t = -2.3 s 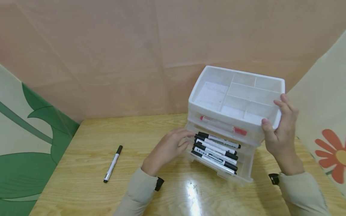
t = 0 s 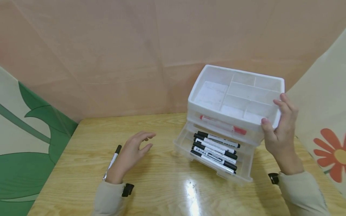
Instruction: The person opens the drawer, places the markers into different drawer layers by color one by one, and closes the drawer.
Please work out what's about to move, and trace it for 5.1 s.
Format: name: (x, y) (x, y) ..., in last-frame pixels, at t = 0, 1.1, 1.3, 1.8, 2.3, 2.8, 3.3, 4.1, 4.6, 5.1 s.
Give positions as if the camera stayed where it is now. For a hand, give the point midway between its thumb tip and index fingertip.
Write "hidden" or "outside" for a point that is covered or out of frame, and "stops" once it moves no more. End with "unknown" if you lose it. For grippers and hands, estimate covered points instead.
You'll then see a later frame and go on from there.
left hand: (161, 140) (149, 148) (146, 149) (140, 151) (134, 154) (129, 157) (124, 161) (118, 166) stops

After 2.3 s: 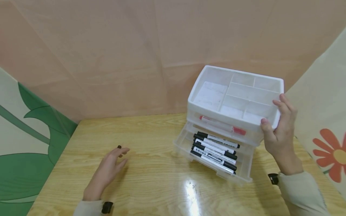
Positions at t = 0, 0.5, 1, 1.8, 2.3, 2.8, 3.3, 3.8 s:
white marker with black cap: (112, 164) (112, 164) (112, 164) (112, 164) (111, 164) (113, 163) (119, 157) (126, 154)
left hand: (134, 155) (129, 158) (124, 162) (118, 167) (118, 167) (118, 166) (124, 162) (130, 158)

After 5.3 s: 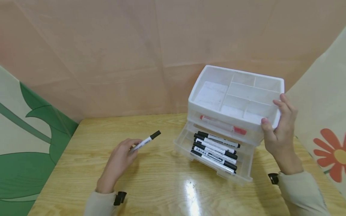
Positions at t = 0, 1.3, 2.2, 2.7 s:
white marker with black cap: (143, 143) (170, 136) (192, 137) (205, 140)
left hand: (146, 147) (170, 139) (190, 139) (201, 139)

